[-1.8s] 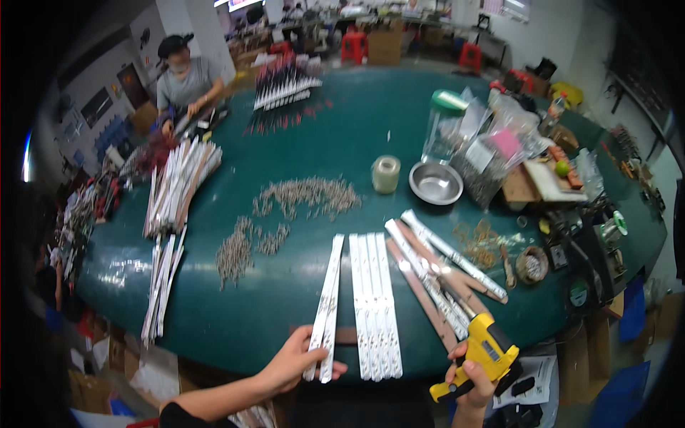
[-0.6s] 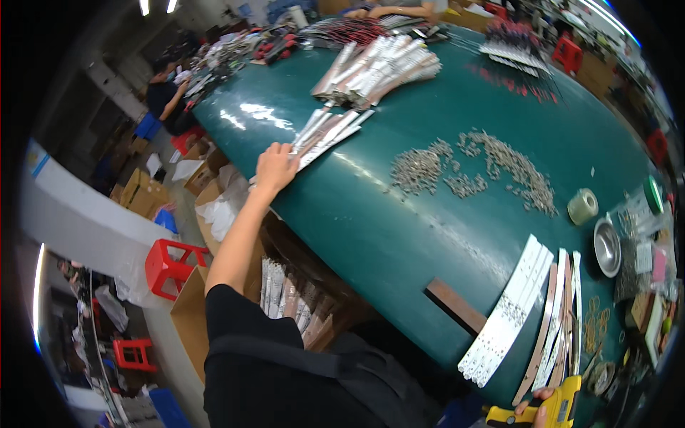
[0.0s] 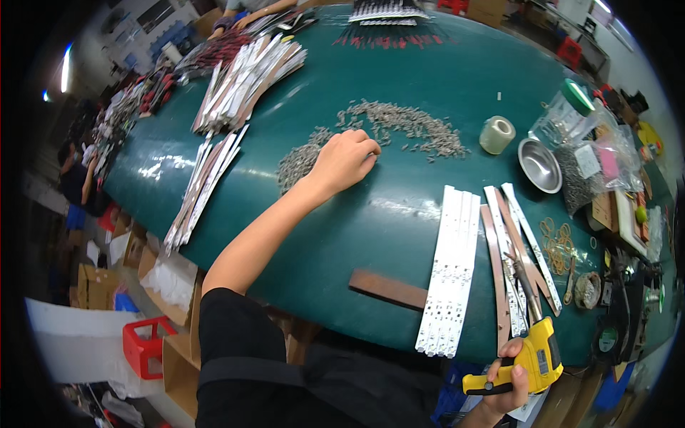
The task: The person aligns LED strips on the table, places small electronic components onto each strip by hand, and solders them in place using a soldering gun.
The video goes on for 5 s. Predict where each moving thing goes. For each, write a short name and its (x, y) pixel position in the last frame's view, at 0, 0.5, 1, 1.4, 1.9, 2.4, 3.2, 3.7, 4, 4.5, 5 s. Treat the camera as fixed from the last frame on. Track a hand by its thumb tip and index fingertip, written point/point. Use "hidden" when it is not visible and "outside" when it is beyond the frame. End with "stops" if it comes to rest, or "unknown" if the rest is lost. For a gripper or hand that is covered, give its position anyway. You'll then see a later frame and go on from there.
yellow soldering gun: (538, 351) (525, 341) (531, 356) (541, 361) (549, 361) hidden hidden hidden hidden (547, 354) (534, 360)
white LED strip: (437, 270) (437, 270) (437, 270) (434, 266) (426, 259) (392, 270) stops
white LED strip: (446, 272) (446, 272) (446, 272) (445, 270) (438, 264) (406, 274) (404, 281) stops
white LED strip: (456, 274) (456, 274) (456, 274) (455, 273) (450, 268) (420, 277) (418, 283) stops
white LED strip: (466, 276) (466, 276) (466, 276) (469, 276) (462, 272) (432, 282) (431, 288) stops
left hand: (371, 159)/(372, 153) (374, 152)/(374, 146) (439, 300)/(443, 290) (432, 292)/(438, 284) (448, 295)/(464, 286) (383, 308)/(385, 298) (82, 207)/(92, 206) (96, 234)/(100, 232) (92, 188)/(96, 190) (43, 170)/(43, 176) (217, 216)/(217, 213)
right hand: (517, 367)/(526, 333) (502, 356)/(519, 321) (510, 366)/(527, 333) (520, 376)/(530, 341) (526, 374)/(528, 345) (513, 333)/(514, 303) (511, 334)/(511, 302) (513, 335)/(514, 304) (519, 342)/(520, 310) (528, 375)/(529, 348) (516, 379)/(527, 340)

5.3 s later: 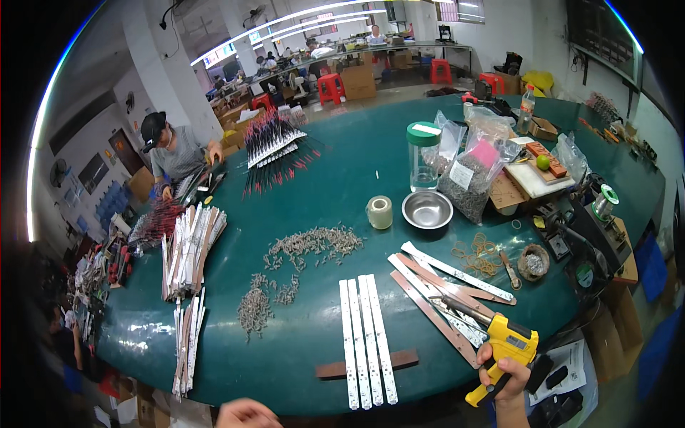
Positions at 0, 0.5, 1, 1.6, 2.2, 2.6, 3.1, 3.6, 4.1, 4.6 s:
yellow soldering gun: (510, 338) (525, 327) (502, 332) (463, 335) (461, 335) (458, 337) (446, 340) (439, 351) stops
small grey electronic component: hidden hidden (360, 335) (364, 323) (370, 323) (370, 323) (369, 323) (366, 325) (363, 326) (360, 328)
left hand: (261, 418)/(261, 414) (49, 331)/(52, 328) (352, 338)/(351, 330) (361, 325)/(360, 321) (366, 325)/(368, 319) (366, 328)/(367, 322) (366, 328)/(367, 320) (361, 334)/(360, 329) stops
right hand: (503, 361)/(492, 334) (520, 349)/(508, 325) (500, 355)/(484, 328) (455, 356)/(445, 333) (447, 356)/(448, 323) (444, 358)/(443, 327) (432, 364)/(436, 324) (427, 378)/(427, 336) (425, 371)/(428, 328) (419, 373)/(426, 332)

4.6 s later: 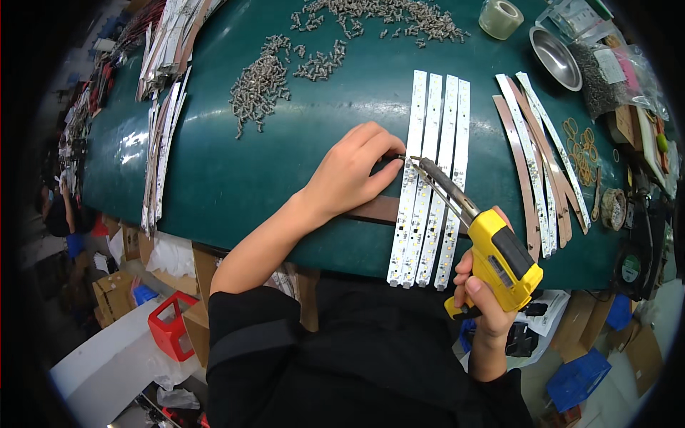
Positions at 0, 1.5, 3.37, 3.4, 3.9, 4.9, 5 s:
yellow soldering gun: (499, 255) (542, 268) (541, 277) (541, 276) (543, 277) (522, 263) (522, 262)
white LED strip: (412, 177) (412, 177) (412, 177) (412, 177) (408, 177) (388, 169) (388, 169)
small grey electronic component: hidden hidden (390, 120) (389, 119) (401, 132) (424, 160) (425, 159)
left hand: (395, 162)/(400, 150) (282, 83)/(281, 78) (383, 136)/(391, 117) (381, 134)/(389, 115) (406, 159)/(412, 150) (409, 161)/(416, 156) (410, 161)/(417, 156)
right hand: (468, 277)/(494, 213) (514, 291)/(536, 231) (514, 298)/(526, 245) (514, 297)/(526, 245) (515, 296)/(528, 245) (496, 287)/(517, 224) (493, 287)/(515, 224)

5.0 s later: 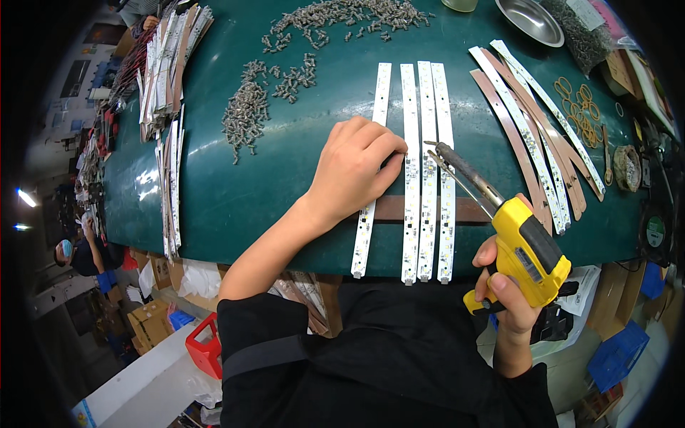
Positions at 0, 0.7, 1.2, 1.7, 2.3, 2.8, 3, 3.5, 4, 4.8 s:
yellow soldering gun: (527, 244) (521, 244) (504, 240) (505, 241) (525, 245) (545, 244) (543, 250) stops
left hand: (396, 156)/(400, 150) (394, 162)/(401, 156) (391, 159)/(396, 147) (393, 156)/(396, 148) (393, 156)/(396, 147) (321, 101)/(322, 93) (312, 84)/(314, 78) (294, 75)/(297, 71) (299, 81)/(307, 80) (288, 83)/(294, 77)
right hand: (496, 275)/(515, 203) (490, 273)/(509, 202) (474, 268)/(494, 198) (471, 270)/(492, 198) (487, 273)/(511, 201) (513, 272)/(535, 208) (513, 275)/(526, 219) (514, 279)/(527, 222) stops

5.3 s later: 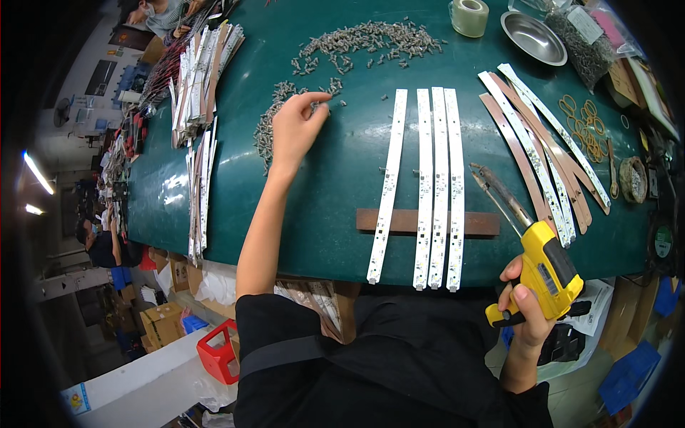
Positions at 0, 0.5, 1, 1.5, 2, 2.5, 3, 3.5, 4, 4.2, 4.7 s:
yellow soldering gun: (549, 264) (548, 267) (536, 262) (535, 259) (524, 254) (520, 253) (520, 252) (530, 257) (548, 262) (551, 257) (560, 263)
white LED strip: (425, 187) (425, 187) (409, 190) stops
small grey electronic component: (329, 102) (398, 101) (431, 161) (433, 169) (436, 168) (436, 169) (436, 169) (436, 168) (434, 171) (434, 171) hidden
small grey electronic component: hidden hidden (342, 135) (342, 135) (342, 135) (342, 135) (342, 135) (342, 135) (342, 135) (342, 135) (381, 144)
left hand: (323, 106)/(324, 97) (396, 108)/(394, 103) (421, 168)/(424, 158) (424, 171)/(427, 162) (426, 172)/(431, 164) (426, 172)/(430, 164) (427, 172)/(430, 164) (427, 172)/(430, 164) (366, 139)/(370, 126) (331, 139)/(334, 131) (441, 205)/(452, 200)
right hand: (519, 287)/(535, 235) (519, 288)/(533, 237) (509, 284)/(525, 228) (504, 283)/(527, 221) (492, 276)/(516, 215) (489, 277)/(513, 214) (490, 277)/(512, 216) (499, 280)/(526, 218) (515, 283)/(543, 224) (522, 279)/(533, 229) (531, 284)/(548, 231)

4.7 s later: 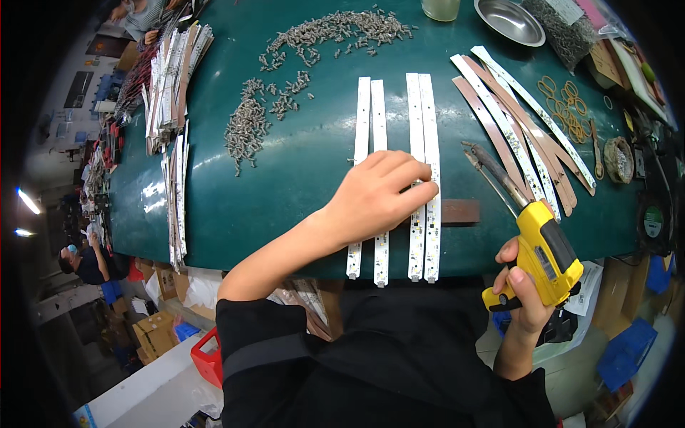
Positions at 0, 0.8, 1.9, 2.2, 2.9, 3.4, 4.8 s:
yellow soldering gun: (546, 248) (541, 248) (530, 247) (525, 244) (547, 226) (555, 201) (552, 194)
white LED strip: (417, 174) (390, 168) stops
small grey electronic component: (350, 135) (425, 155) (423, 158) (423, 159) hidden hidden hidden
left hand: (416, 194)/(427, 188) (418, 158)/(421, 150) (417, 166)/(422, 162) (411, 166)/(417, 155) (424, 169)/(424, 161) (428, 169)/(427, 160) (429, 166)/(429, 158)
right hand: (515, 272)/(531, 216) (512, 271)/(526, 216) (498, 269)/(520, 206) (496, 270)/(512, 207) (520, 251)/(517, 225) (515, 201)/(509, 177) (520, 175)/(509, 151)

